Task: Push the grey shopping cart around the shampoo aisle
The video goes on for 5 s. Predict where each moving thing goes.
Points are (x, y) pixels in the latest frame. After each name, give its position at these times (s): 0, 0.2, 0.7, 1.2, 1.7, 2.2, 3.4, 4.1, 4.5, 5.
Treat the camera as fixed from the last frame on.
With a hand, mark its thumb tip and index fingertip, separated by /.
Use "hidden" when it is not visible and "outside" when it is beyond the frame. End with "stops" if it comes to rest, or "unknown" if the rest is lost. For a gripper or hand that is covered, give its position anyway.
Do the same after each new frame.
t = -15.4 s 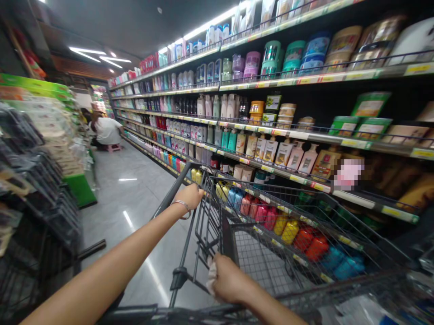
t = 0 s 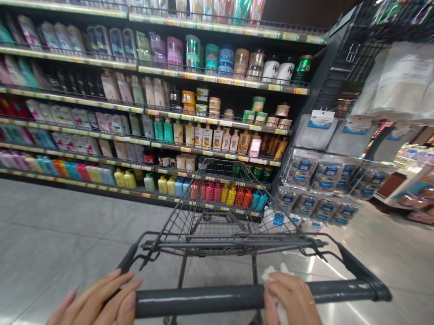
grey shopping cart: (225, 230) (225, 231) (234, 235) (234, 242) (236, 250) (239, 249) (239, 245) (232, 236) (225, 239) (219, 240)
crumpled white tissue: (275, 284) (310, 288) (260, 301) (254, 311) outside (241, 314) (262, 305) (330, 267) (266, 300) (247, 297)
right hand: (270, 289)/(263, 287) (302, 287)/(300, 273) (253, 299)/(253, 290) (247, 305)/(246, 292) outside/(156, 322) (234, 323)/(231, 308) (262, 306)/(256, 297) (330, 276)/(315, 266) (264, 318)/(256, 287) (247, 308)/(243, 292)

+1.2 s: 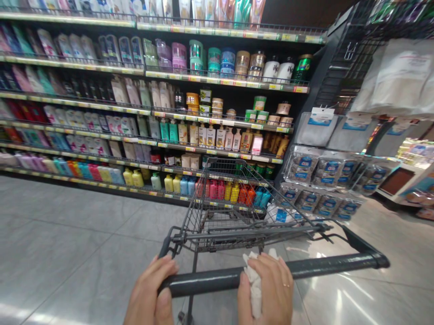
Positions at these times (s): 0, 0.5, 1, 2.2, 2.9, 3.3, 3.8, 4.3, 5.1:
grey shopping cart: (237, 226) (239, 231) (241, 231) (241, 228) (236, 224) (229, 223) (224, 224) stops
crumpled white tissue: (255, 280) (185, 300) (243, 281) (262, 275) (324, 248) (266, 273) (249, 269) (312, 274) (255, 275)
right hand: (249, 275)/(248, 265) (183, 303)/(175, 281) (237, 288)/(235, 277) (261, 276)/(256, 269) (323, 255)/(311, 248) (264, 287)/(257, 262) (249, 277)/(245, 265) (304, 275)/(303, 263) (257, 284)/(248, 273)

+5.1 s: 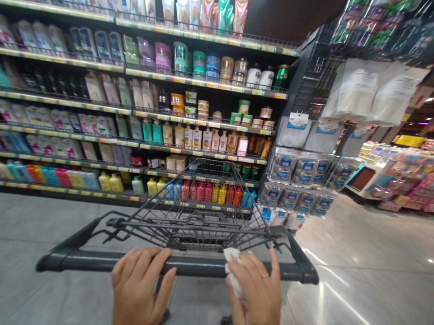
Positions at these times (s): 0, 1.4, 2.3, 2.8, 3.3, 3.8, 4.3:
crumpled white tissue: (233, 269) (251, 222) (207, 226) (253, 230) (267, 227) (264, 226) (222, 224)
left hand: (168, 269)/(171, 254) (164, 270)/(165, 252) (162, 241)/(165, 220) (161, 233)/(167, 224) (162, 233)/(170, 225) (164, 238)/(167, 234) unknown
right hand: (234, 278)/(227, 268) (251, 229)/(245, 222) (205, 236)/(197, 217) (256, 239)/(244, 232) (271, 232)/(268, 234) (265, 230)/(261, 230) (224, 227)/(222, 233)

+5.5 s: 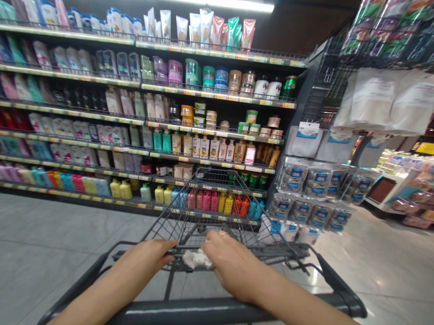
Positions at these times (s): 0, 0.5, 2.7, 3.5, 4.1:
grey shopping cart: (212, 241) (213, 245) (204, 249) (215, 248) (220, 245)
crumpled white tissue: (196, 259) (226, 240) (138, 266) (182, 265) (212, 250)
left hand: (169, 255)/(178, 245) (172, 258)/(181, 250) (128, 264)/(150, 242) (126, 264)/(153, 249) (130, 263)/(151, 252)
right hand: (214, 259)/(205, 261) (235, 252)/(228, 259) (139, 281)/(139, 270) (193, 266)/(188, 256) (230, 256)/(219, 256)

